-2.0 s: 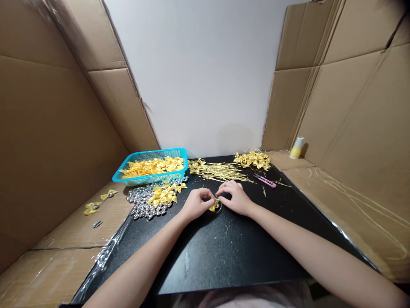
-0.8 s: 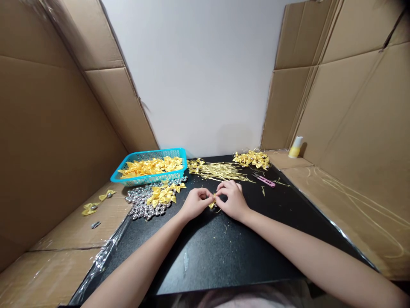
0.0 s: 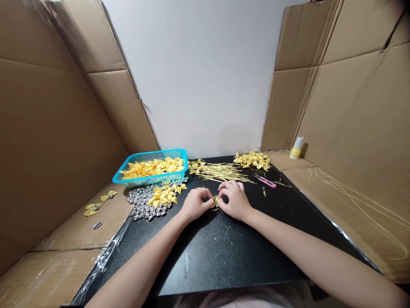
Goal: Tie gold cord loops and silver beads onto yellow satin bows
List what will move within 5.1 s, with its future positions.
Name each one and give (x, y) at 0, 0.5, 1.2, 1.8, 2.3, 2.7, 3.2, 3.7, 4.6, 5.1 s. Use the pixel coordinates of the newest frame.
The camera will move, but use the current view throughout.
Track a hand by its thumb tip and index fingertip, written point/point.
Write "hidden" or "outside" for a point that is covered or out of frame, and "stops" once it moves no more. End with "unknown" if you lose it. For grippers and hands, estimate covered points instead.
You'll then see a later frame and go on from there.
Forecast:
gold cord loop: (216, 202) (217, 199) (215, 200) (220, 194) (217, 193) (216, 200) stops
right hand: (220, 200)/(220, 202) (221, 198)/(219, 198) (217, 200)/(215, 199) (222, 190)/(224, 194) (222, 194)/(221, 197) (218, 198)/(218, 199) (216, 200)/(217, 202) stops

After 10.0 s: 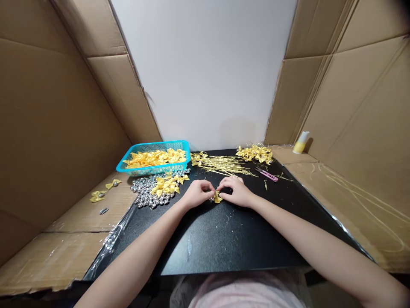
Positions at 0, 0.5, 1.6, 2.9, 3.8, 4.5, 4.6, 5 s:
right hand: (220, 195)/(218, 194) (219, 195)/(220, 196) (214, 190)/(213, 189) (217, 185)/(214, 187) (221, 177)/(218, 180) (231, 183)/(228, 189) (228, 183)/(226, 188) (223, 193)/(226, 194)

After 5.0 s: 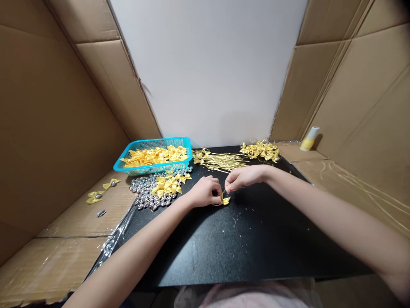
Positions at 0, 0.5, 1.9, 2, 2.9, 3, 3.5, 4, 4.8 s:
yellow satin bow with silver bead: (225, 200) (228, 203) (226, 202) (226, 201) (235, 208) (236, 209) (246, 211) (257, 222) (263, 227)
gold cord loop: (224, 192) (226, 195) (227, 186) (229, 187) (234, 192) (235, 193) (243, 198) (257, 200) (268, 200)
left hand: (221, 200)/(220, 200) (223, 202)/(224, 201) (221, 201)/(224, 201) (218, 198)/(223, 198) (230, 208)/(233, 206) (233, 212)/(235, 210) (247, 225)/(253, 210) (265, 231)/(265, 218) (266, 232)/(267, 230)
right hand: (229, 194)/(232, 195) (229, 194)/(231, 195) (235, 190)/(235, 192) (238, 190)/(237, 192) (237, 181)/(236, 184) (238, 182)/(237, 185) (245, 187)/(244, 190) (260, 173)/(260, 175) (270, 165)/(270, 169)

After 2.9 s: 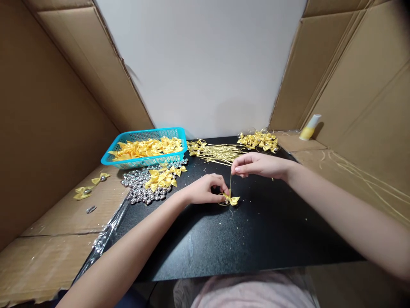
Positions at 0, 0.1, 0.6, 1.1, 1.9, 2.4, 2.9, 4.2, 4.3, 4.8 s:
yellow satin bow with silver bead: (232, 200) (233, 202) (243, 204) (255, 216) (261, 221) (259, 213) (258, 215) (242, 123) (245, 112) (254, 110)
gold cord loop: (231, 185) (232, 186) (240, 190) (255, 193) (267, 193) (269, 186) (268, 185) (260, 144) (259, 153) (243, 165)
left hand: (227, 200)/(230, 199) (230, 204)/(232, 203) (244, 218)/(251, 203) (263, 225)/(263, 211) (265, 226)/(265, 224) (260, 215)/(261, 218) (260, 215)/(259, 220) (245, 131)/(239, 128) (245, 120)/(240, 110) (243, 131)/(253, 106)
right hand: (234, 174)/(233, 177) (235, 175)/(234, 178) (243, 179)/(242, 183) (259, 164)/(259, 167) (270, 156)/(270, 160) (284, 145)/(280, 150) (284, 145)/(280, 151) (306, 148)/(285, 146) (323, 173)/(297, 161) (264, 126)/(264, 130)

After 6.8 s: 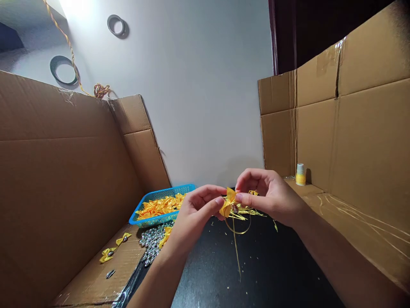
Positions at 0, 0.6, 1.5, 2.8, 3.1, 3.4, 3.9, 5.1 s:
gold cord loop: (235, 233) (238, 228) (243, 233) (239, 222) (240, 224) (234, 228) (232, 225) (234, 223)
left hand: (226, 199)/(228, 195) (228, 215)/(226, 210) (226, 222)/(228, 230) (233, 206)/(233, 208) (227, 209)/(234, 209) (228, 208)/(232, 211) (221, 197)/(222, 206) (219, 194)/(221, 202)
right hand: (233, 201)/(238, 194) (247, 206)/(247, 216) (245, 211)/(245, 216) (236, 203)/(234, 204) (232, 205)/(231, 202) (232, 205)/(230, 203) (226, 201)/(230, 203) (226, 196)/(230, 200)

